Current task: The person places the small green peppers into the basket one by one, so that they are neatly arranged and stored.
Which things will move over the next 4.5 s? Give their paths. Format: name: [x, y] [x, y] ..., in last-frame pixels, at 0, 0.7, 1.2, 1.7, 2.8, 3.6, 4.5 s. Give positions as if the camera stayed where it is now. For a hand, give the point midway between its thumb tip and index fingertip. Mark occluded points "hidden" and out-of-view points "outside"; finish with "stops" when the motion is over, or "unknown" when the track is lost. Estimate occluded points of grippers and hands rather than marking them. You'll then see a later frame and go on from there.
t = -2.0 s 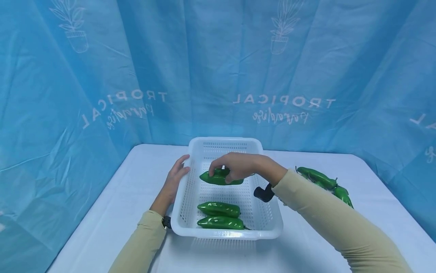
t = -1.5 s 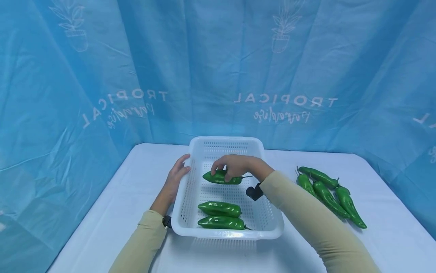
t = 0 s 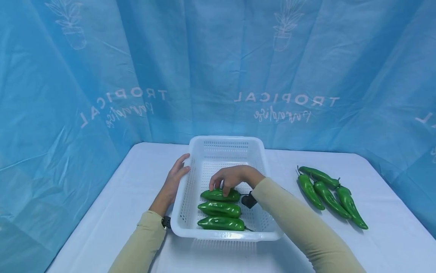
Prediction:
right hand: [219, 195] [219, 196] [221, 190] [270, 171] [314, 187] [311, 188] [309, 182]

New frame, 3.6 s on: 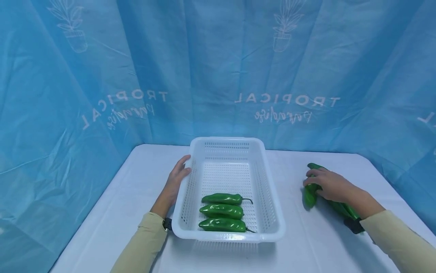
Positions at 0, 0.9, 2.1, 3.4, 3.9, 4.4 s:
green pepper: [311, 193] [311, 184] [330, 150] [322, 161] [299, 159] [277, 157]
right hand: [312, 189] [310, 183] [331, 153] [319, 164] [295, 162] [274, 161]

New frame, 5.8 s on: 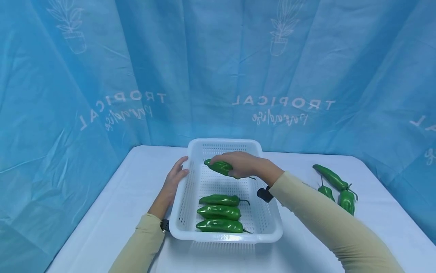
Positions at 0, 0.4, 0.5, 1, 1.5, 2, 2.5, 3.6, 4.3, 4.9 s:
green pepper: [224, 168] [219, 171] [219, 173] [218, 181] [218, 184] [219, 190] stops
right hand: [220, 169] [216, 171] [216, 173] [215, 181] [215, 183] [216, 190] [218, 186] [325, 182] [333, 206] [333, 210]

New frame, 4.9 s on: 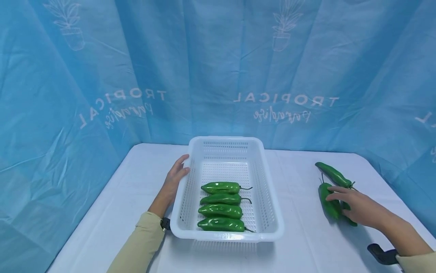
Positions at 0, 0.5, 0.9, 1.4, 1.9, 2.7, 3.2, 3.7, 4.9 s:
green pepper: [330, 202] [320, 197] [314, 193] [313, 195] [311, 198] [313, 198] [317, 195] [309, 181] [286, 172]
right hand: [336, 208] [320, 199] [315, 195] [314, 195] [310, 197] [308, 199] [314, 195] [307, 182] [285, 176]

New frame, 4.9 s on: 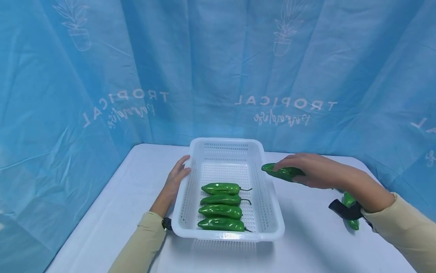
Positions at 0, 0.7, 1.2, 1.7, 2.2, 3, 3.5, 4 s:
green pepper: [286, 173] [259, 173] [235, 171] [223, 166] [222, 168] [218, 177] stops
right hand: [284, 177] [257, 177] [234, 174] [220, 167] [220, 168] [217, 177] stops

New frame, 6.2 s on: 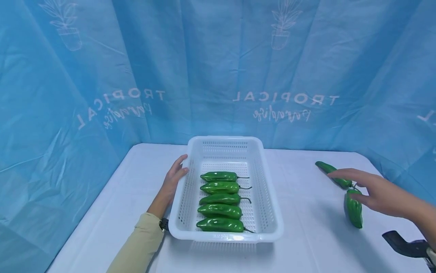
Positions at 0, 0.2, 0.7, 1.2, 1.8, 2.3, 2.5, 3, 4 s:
green pepper: [354, 208] [354, 208] [354, 208] [354, 208] [347, 204] [342, 204] [336, 202] [325, 200] [315, 198]
right hand: [339, 188] [347, 190] [360, 200] [355, 207] [346, 203] [343, 205] [338, 204] [325, 202] [312, 199]

